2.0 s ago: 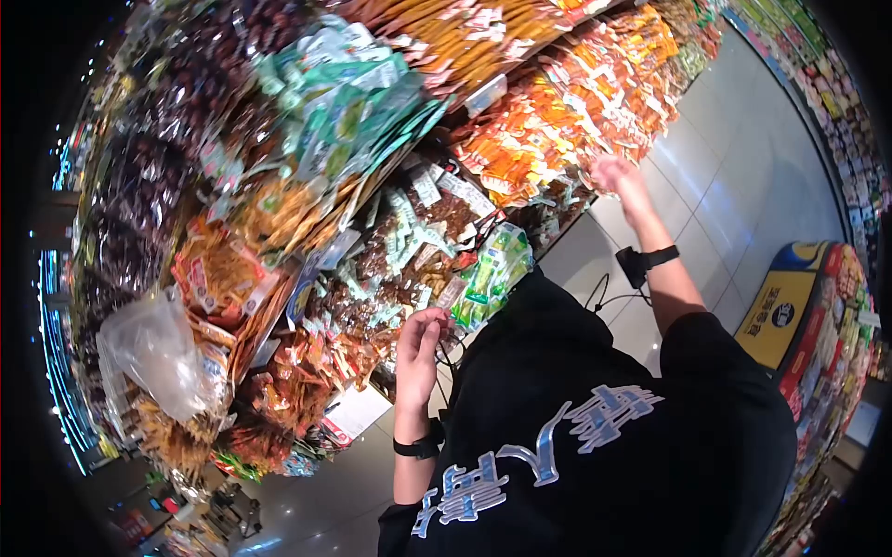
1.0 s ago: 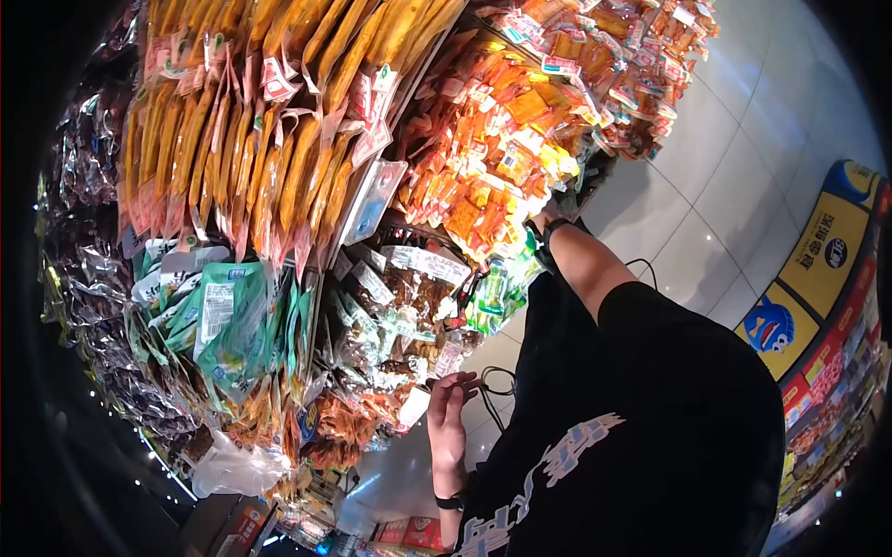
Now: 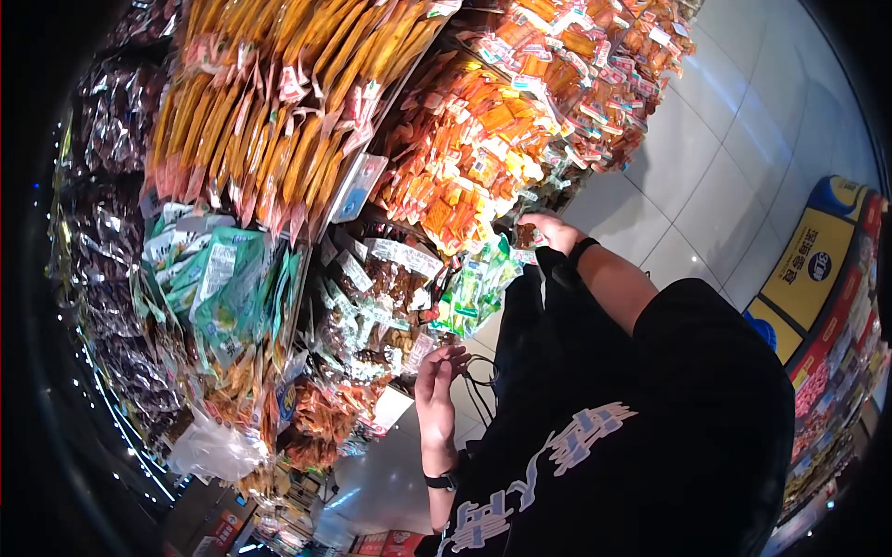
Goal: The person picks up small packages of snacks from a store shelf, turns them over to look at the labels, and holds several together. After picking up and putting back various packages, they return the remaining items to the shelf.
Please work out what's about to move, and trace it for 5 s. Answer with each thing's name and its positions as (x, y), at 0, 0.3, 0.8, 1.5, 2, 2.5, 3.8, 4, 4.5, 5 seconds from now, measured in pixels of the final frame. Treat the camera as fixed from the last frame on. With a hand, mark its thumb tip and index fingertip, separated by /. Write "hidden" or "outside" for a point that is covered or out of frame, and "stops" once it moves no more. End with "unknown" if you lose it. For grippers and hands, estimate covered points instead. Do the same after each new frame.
clear packets of brown snack: (527, 235) (534, 250) (561, 344) (530, 508) (674, 490) (643, 509) (444, 533) (449, 519) (497, 540) (467, 533)
clear packet of brown snack: hidden hidden hidden (483, 499) (610, 491) (582, 509) (407, 514) (406, 520) (411, 526) (432, 510)
clear packet of brown snack: hidden hidden hidden hidden (631, 487) (606, 504) (426, 515) (426, 521) (441, 528) hidden
left hand: (446, 363)/(451, 350) (454, 386)/(458, 372) (474, 454)/(475, 440) (500, 510)/(512, 482) (621, 499)/(636, 470) (601, 512)/(617, 488) (436, 524)/(434, 501) (438, 531)/(429, 505) (455, 536)/(451, 516) (411, 517)/(458, 504)
right hand: (526, 232)/(522, 223) (532, 232)/(521, 229) (561, 343)/(543, 312) (519, 526)/(509, 498) (667, 497)/(664, 481) (645, 523)/(635, 531) (468, 550)/outside (469, 537)/(468, 535) (496, 543)/(493, 543) (478, 545)/(477, 553)

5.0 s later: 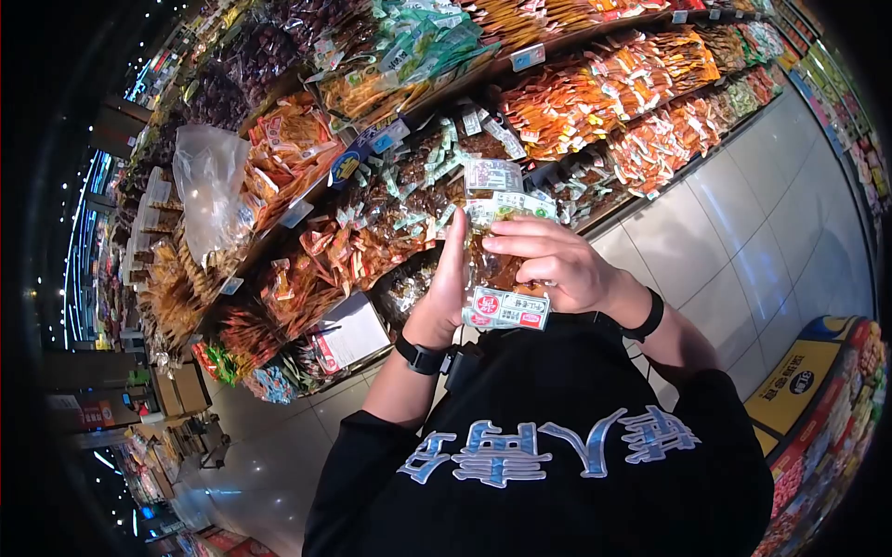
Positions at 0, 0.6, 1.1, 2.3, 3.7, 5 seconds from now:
clear packets of brown snack: (510, 262) (572, 262) (750, 239) (799, 238) (785, 260) (790, 256)
clear packet of brown snack: (491, 202) (541, 201) (684, 208) (760, 253) (737, 259) (721, 253)
clear packet of brown snack: hidden hidden (696, 257) (766, 293) (750, 292) (736, 285)
left hand: (454, 213)/(518, 215) (534, 207)/(573, 217) (708, 234)/(708, 233) (766, 271)/(772, 270) (755, 278)/(757, 268) (731, 261)/(740, 251)
right hand: (517, 290)/(524, 274) (581, 298)/(569, 257) (753, 233)/(748, 211) (806, 232)/(794, 214) (787, 254)/(778, 245) (794, 250)/(781, 235)

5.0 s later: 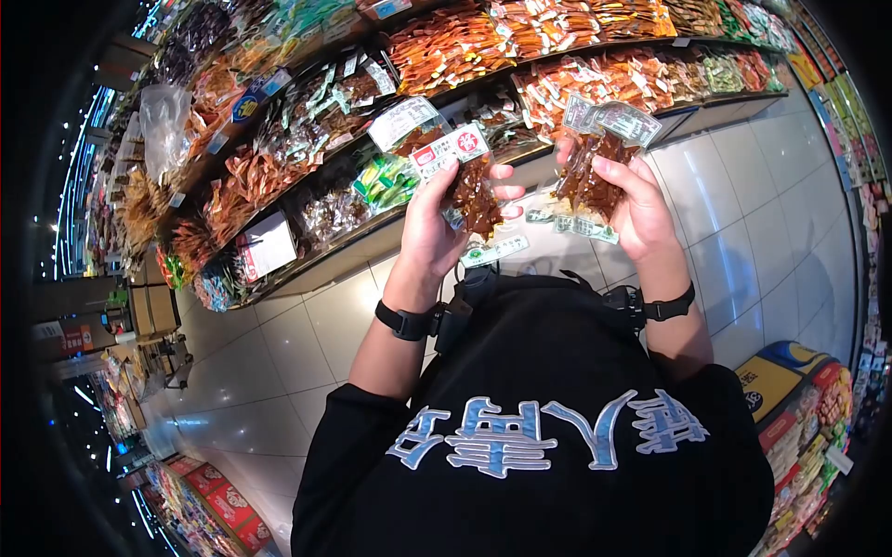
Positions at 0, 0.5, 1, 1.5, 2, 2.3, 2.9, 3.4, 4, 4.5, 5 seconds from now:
clear packets of brown snack: (595, 170) (589, 174) (521, 158) (543, 164) (557, 165) (573, 166) (624, 152) (648, 140) (629, 119) (587, 109) (545, 80)
clear packet of brown snack: (426, 150) (437, 145) (464, 134) (461, 145) (447, 157) (447, 159) (487, 181) (506, 177) (500, 173) (452, 175) (418, 142)
clear packet of brown snack: (471, 195) (481, 193) (493, 168) (519, 170) (537, 175) (554, 176) (602, 158) (615, 145) (597, 123) (558, 106) (528, 83)
left hand: (447, 161)/(488, 155) (464, 157)/(495, 161) (460, 146)/(500, 133) (458, 161)/(489, 140) (435, 172)/(488, 137) (434, 176)/(491, 139) (482, 195)/(518, 165) (535, 214)/(531, 178) (485, 192)/(525, 167) (419, 186)/(485, 154) (383, 151)/(448, 124)
right hand: (598, 159)/(578, 139) (587, 165)/(566, 147) (508, 170)/(531, 137) (523, 164)/(522, 137) (548, 169)/(526, 135) (567, 166)/(552, 129) (622, 146)/(604, 109) (629, 134)/(625, 96) (610, 114)/(611, 79) (577, 93)/(566, 62) (543, 71)/(537, 41)

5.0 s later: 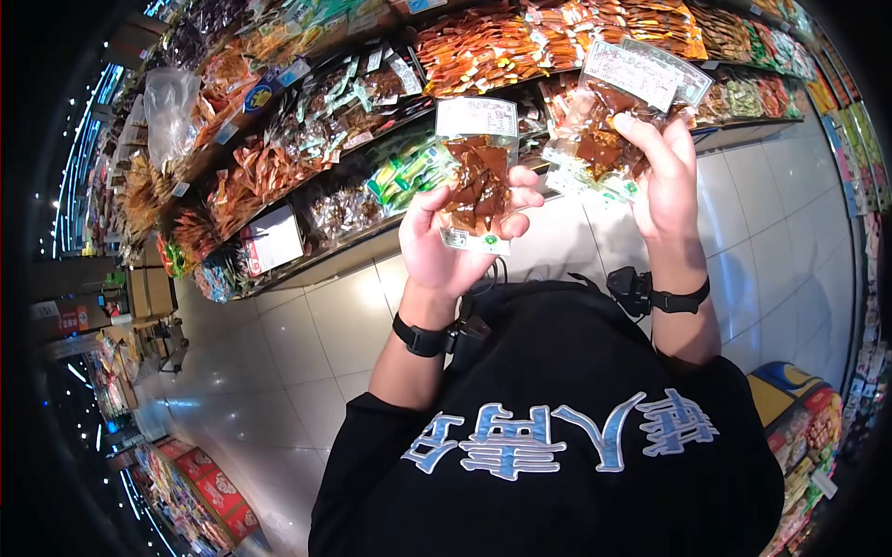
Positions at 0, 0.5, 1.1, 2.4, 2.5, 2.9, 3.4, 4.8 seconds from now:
clear packets of brown snack: (624, 128) (481, 49) (384, 12) (435, 8) (456, 32) (485, 30) (469, 21) (263, 49)
clear packet of brown snack: (477, 175) (372, 94) (291, 47) (465, 77) (488, 111) (512, 100) (439, 66) hidden
clear packet of brown snack: (606, 128) (469, 53) (378, 16) (424, 11) (446, 36) (481, 36) (460, 28) hidden
left hand: (438, 183)/(509, 156) (349, 96)/(402, 76) (272, 53)/(316, 28) (407, 28)/(417, 31) (429, 45)/(449, 45) (473, 68)/(519, 94) (431, 64)/(440, 57) (259, 110)/(264, 95)
right hand: (626, 120)/(620, 82) (481, 37)/(483, 13) (380, 1)/outside (424, 5)/outside (446, 32)/(450, 18) (484, 23)/(471, 19) (460, 21)/(447, 14) (259, 54)/(269, 32)

